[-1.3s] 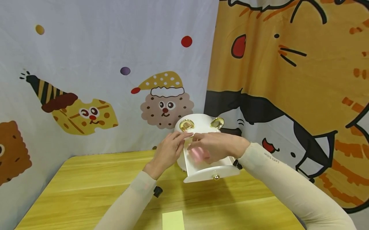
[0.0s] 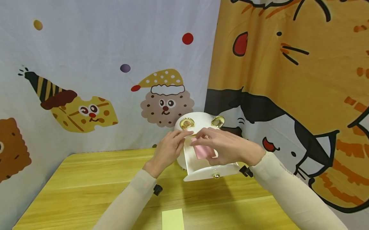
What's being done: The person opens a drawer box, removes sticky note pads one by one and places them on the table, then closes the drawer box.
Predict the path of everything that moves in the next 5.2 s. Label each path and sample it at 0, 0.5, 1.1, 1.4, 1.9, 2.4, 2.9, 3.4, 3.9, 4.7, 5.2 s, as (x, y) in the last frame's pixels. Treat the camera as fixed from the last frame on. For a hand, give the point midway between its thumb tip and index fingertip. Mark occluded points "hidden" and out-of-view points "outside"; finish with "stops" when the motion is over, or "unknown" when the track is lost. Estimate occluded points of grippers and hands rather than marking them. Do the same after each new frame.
pink sticky note pad: (204, 151) (206, 150) (205, 161) (204, 168) (202, 180) (198, 191) (197, 204) (197, 217) (198, 218) (196, 220) (196, 220)
right hand: (201, 153) (203, 154) (202, 167) (202, 175) (200, 187) (197, 197) (195, 213) (193, 226) (194, 225) (192, 227) (191, 228)

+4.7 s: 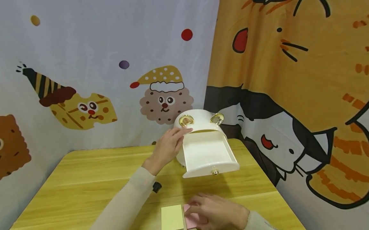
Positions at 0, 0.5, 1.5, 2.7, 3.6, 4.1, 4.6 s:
white drawer with arched front and gold knob: (210, 154) (210, 154) (210, 154) (208, 154) (209, 153) (208, 150) (207, 146)
right hand: (191, 222) (190, 223) (207, 189) (217, 177) (217, 173) (215, 166) (213, 158)

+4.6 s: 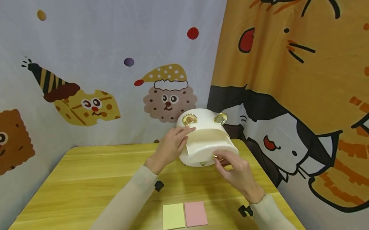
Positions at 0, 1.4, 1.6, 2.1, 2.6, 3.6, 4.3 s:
white drawer with arched front and gold knob: (210, 146) (208, 137) stops
right hand: (216, 158) (209, 145) (209, 144) (207, 141) (207, 141) (210, 146) (205, 154)

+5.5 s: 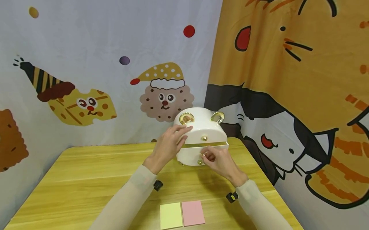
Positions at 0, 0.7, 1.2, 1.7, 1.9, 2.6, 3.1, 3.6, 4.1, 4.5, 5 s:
white rectangular drawer with gold knob: (201, 152) (204, 155) (206, 158) (208, 161) (208, 161) (209, 164) (210, 166) stops
right hand: (203, 157) (206, 165) (208, 171) (211, 176) (211, 178) (213, 184) (214, 185) (214, 188) (212, 187) (216, 182) (215, 168)

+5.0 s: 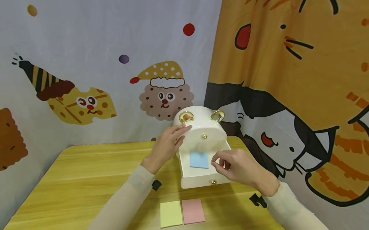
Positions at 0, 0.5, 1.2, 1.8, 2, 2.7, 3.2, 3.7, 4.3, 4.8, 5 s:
blue sticky note pad: (199, 160) (199, 160) (199, 160) (199, 160) (199, 160) (199, 160) (202, 160) (202, 161) (201, 159) (205, 157) (207, 157)
right hand: (215, 166) (208, 158) (198, 157) (196, 159) (196, 160) (197, 164) (197, 168) (197, 168) (197, 167) stops

